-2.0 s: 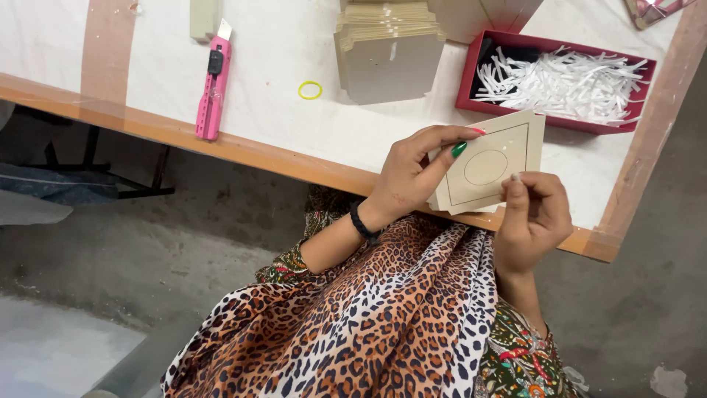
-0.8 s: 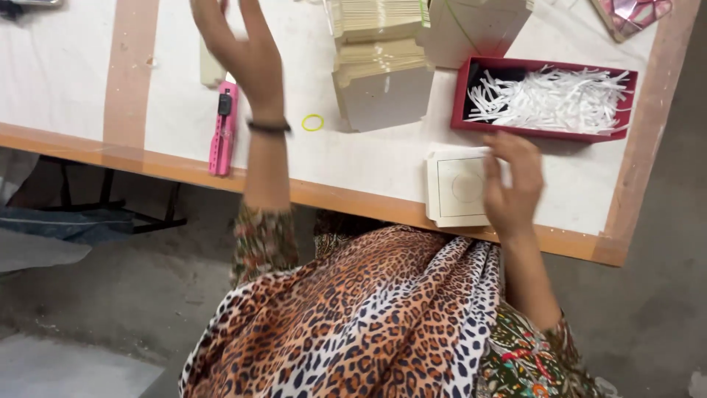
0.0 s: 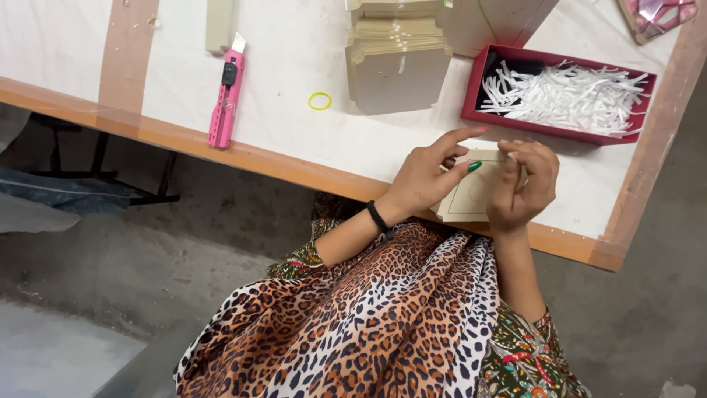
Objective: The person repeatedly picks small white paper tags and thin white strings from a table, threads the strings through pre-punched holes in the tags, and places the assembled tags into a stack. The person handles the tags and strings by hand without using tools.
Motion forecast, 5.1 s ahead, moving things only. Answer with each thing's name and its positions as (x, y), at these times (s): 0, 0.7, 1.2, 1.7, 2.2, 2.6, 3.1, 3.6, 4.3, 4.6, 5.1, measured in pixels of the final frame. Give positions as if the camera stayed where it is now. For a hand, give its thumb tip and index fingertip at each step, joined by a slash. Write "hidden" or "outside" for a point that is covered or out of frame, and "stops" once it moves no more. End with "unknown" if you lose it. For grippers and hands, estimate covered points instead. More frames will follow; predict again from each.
cream printed paper tag: hidden (475, 171) (475, 171) (477, 179) (471, 166) (462, 158) (445, 136) (438, 116) (498, 153) (497, 156) (501, 167)
cream printed paper tag: (400, 82) (400, 82) (400, 82) (400, 82) (415, 116) (404, 107) (396, 75) (397, 60) (397, 92) stops
thin white string: hidden hidden hidden hidden hidden (552, 151) (547, 159) (546, 161) (487, 164) (482, 173) (505, 167)
right hand: (509, 155)/(512, 154) (581, 173)/(583, 172) (531, 150)/(527, 146) (525, 153)/(527, 147) (561, 158)/(561, 150) (575, 158)/(573, 154) (574, 162)/(570, 158) (564, 161)/(563, 158) (486, 165)/(491, 166) (478, 171)/(485, 169) (509, 170)/(510, 170)

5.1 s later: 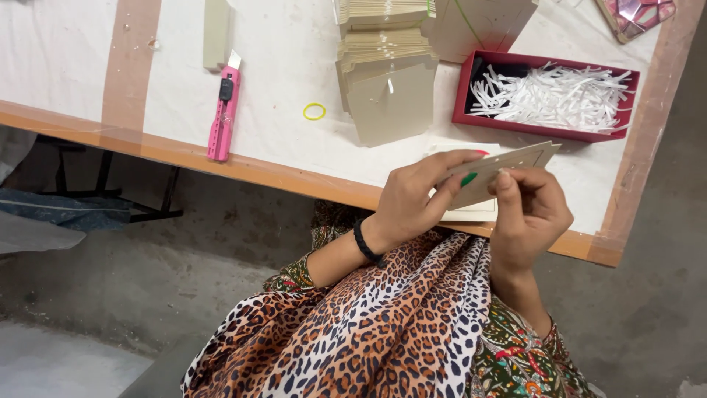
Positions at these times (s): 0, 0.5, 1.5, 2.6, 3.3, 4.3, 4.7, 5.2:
cream printed paper tag: (497, 172) (509, 169) (513, 130) (504, 151) (503, 155) (466, 147) (395, 107) (389, 108)
thin white string: (500, 172) (505, 170) (518, 189) (486, 180) (497, 185) (490, 173) (442, 134) (389, 90)
left hand: (461, 175)/(473, 146) (469, 182)/(485, 165) (489, 223)/(504, 194) (472, 173)/(472, 168) (484, 188)/(489, 184) (474, 180)/(478, 167) (388, 147)/(378, 131) (390, 132)/(335, 79)
right hand: (504, 175)/(506, 175) (510, 172)/(512, 175) (526, 198)/(519, 192) (499, 184)/(498, 179) (503, 187)/(501, 184) (491, 172)/(497, 173) (410, 84)/(415, 73) (528, 97)/(535, 88)

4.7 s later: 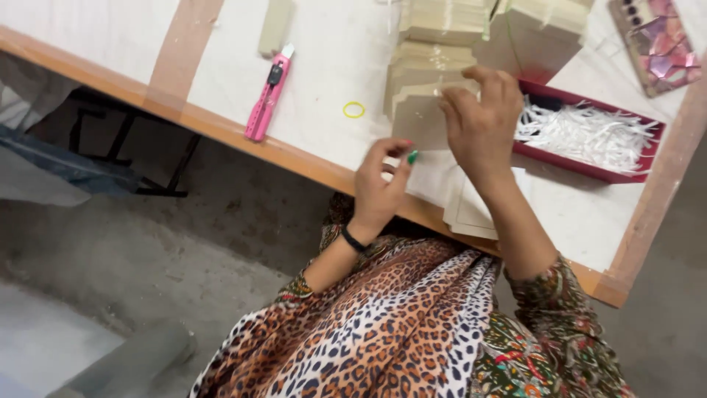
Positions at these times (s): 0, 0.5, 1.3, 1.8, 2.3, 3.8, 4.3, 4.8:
phone in pink patterned case: (656, 42) (656, 42) (656, 42) (656, 42) (656, 42) outside hidden hidden
thin white string: (473, 147) (427, 96) stops
thin white string: hidden hidden (557, 134) (521, 179) (512, 200) hidden hidden hidden
left hand: (415, 159)/(407, 142) (413, 147)/(373, 89) (448, 169)/(456, 142) (501, 208)/(521, 207) (510, 212)/(513, 205) (418, 193)/(418, 186) (418, 180)/(416, 176) (412, 157)/(410, 155)
right hand: (446, 103)/(454, 93) (548, 133)/(554, 127) (539, 131)/(542, 127) (525, 192)/(521, 187) (520, 196)/(512, 182) outside unknown

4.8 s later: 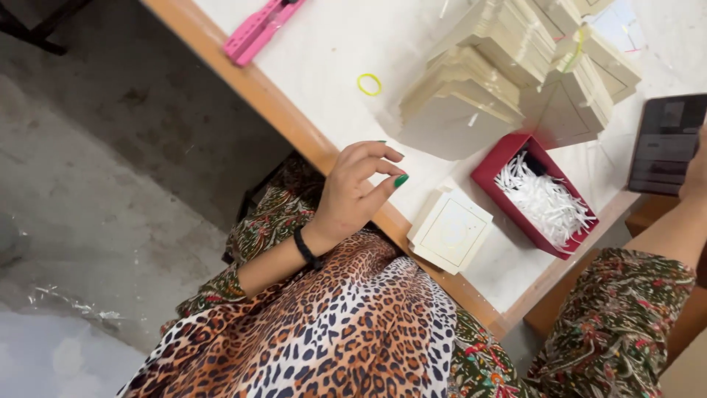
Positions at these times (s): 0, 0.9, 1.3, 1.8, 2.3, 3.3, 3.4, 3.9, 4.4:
cream printed paper tag: (453, 128) (453, 128) (453, 128) (453, 128) (453, 128) (453, 128) (453, 128) (420, 216) (435, 143)
phone in pink patterned case: hidden (655, 162) (640, 149) (610, 146) outside stops
left hand: (399, 180)/(397, 176) (396, 174)/(396, 169) (403, 180)/(400, 176) (403, 195)/(403, 190) (437, 249)/(445, 241) (445, 243)/(454, 215) (433, 236)/(448, 207) (378, 226)/(403, 217) (417, 119)/(407, 57)

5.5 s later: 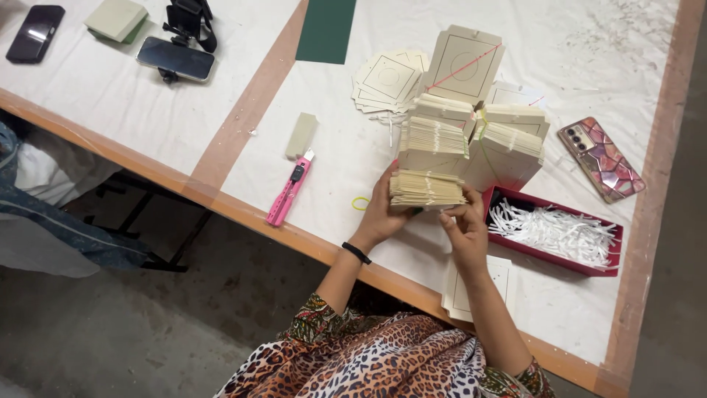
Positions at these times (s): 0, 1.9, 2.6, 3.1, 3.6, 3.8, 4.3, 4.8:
cream printed paper tag: (426, 207) (412, 188) stops
cream printed paper tag: (479, 287) (479, 287) (479, 287) (479, 287) (479, 287) (479, 287) (479, 287) (478, 250)
stack of strung cream tags: (426, 190) (414, 178) stops
left hand: (414, 207)/(400, 166) (356, 250)/(347, 231) (352, 233)/(351, 216) (359, 210)/(362, 197) (438, 202)/(442, 187) (441, 207)/(445, 195) (457, 273)/(451, 211) (454, 279)/(470, 229)

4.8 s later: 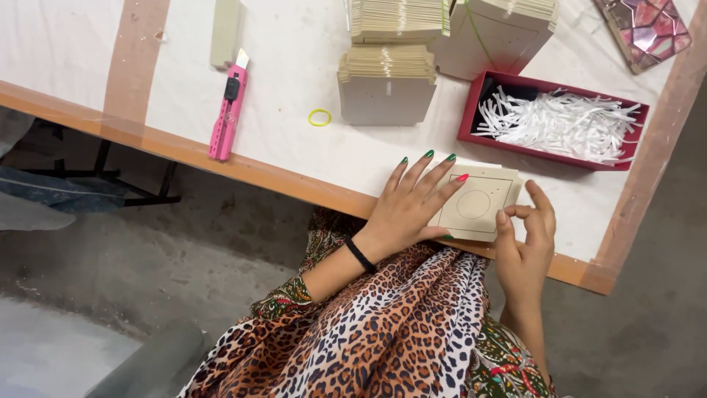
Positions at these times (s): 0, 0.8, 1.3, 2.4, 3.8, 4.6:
cream printed paper tag: (474, 203) (517, 206) (520, 196) (488, 174) (487, 141) (510, 190)
thin white string: hidden hidden hidden hidden (491, 211) (497, 229)
left hand: (445, 233)/(463, 178) (465, 217)/(487, 203) (475, 221)/(482, 211) (476, 237)/(502, 224) (496, 205)/(490, 194) (484, 220)/(490, 222)
right hand: (500, 214)/(503, 212) (505, 224)/(514, 224) (476, 228)/(493, 219) (518, 213)/(522, 214) (505, 212)/(500, 211) (519, 222)/(514, 227)

